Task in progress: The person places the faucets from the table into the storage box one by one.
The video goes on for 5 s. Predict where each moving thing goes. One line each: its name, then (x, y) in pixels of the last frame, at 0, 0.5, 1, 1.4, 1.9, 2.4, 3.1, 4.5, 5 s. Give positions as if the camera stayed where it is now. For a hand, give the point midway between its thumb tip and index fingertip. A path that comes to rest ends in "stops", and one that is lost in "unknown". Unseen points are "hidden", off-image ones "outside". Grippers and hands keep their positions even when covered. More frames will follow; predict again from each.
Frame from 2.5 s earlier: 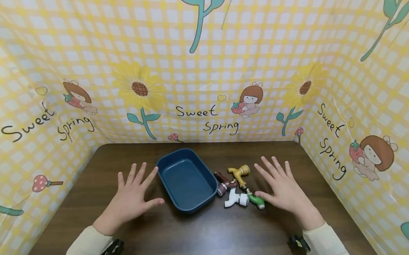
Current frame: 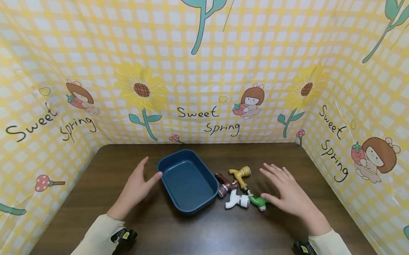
left hand: (148, 164) (150, 161) (151, 160) (153, 161) (154, 161) stops
right hand: (253, 181) (254, 183) (255, 184) (255, 184) (256, 186) (258, 190) (258, 195) (261, 199) (261, 198)

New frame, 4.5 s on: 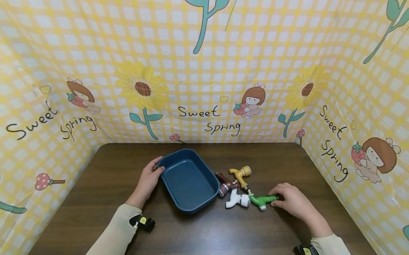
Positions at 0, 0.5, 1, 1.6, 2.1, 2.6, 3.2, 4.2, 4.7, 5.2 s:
green faucet: (262, 200) (261, 200) (261, 197) (260, 190) (257, 181) (253, 175) (249, 169) (235, 164) (228, 161) (222, 159)
right hand: (262, 198) (262, 198) (261, 196) (261, 191) (259, 183) (255, 177) (251, 172) (237, 167) (231, 164) (226, 162)

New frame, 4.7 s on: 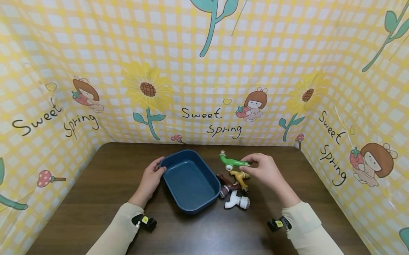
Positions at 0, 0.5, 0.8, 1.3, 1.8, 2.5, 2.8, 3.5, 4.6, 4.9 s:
green faucet: (231, 162) (226, 160) (224, 159) (219, 159) (212, 158) (207, 158) (204, 158) (198, 159) (189, 161) (186, 163)
right hand: (233, 165) (228, 163) (226, 162) (221, 161) (215, 160) (209, 159) (207, 158) (201, 158) (191, 161) (189, 162)

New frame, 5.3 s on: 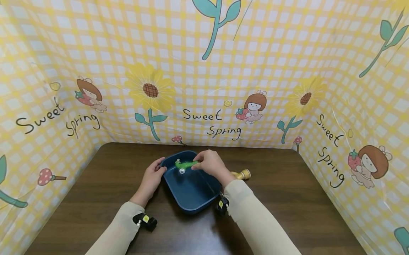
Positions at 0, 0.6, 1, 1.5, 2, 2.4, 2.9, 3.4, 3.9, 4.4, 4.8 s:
green faucet: (184, 166) (181, 168) (180, 168) (178, 170) (177, 170) (176, 171) (176, 171) (175, 171) (175, 173) stops
right hand: (186, 164) (183, 166) (181, 166) (180, 167) (178, 167) (177, 167) stops

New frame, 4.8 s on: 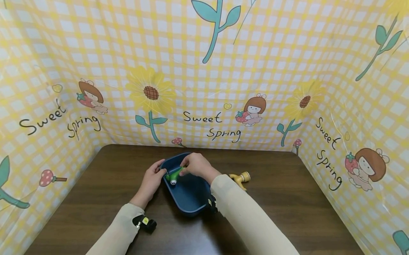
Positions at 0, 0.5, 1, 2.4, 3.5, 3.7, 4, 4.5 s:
right hand: (174, 170) (175, 171) (175, 171) (180, 167) (201, 160) (204, 160) (209, 159) (217, 158)

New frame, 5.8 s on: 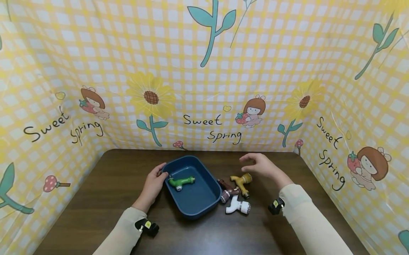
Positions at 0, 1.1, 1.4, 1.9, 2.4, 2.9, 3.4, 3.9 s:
right hand: (233, 164) (239, 172) (239, 173) (239, 175) (239, 177) (239, 177) (240, 176) (243, 173)

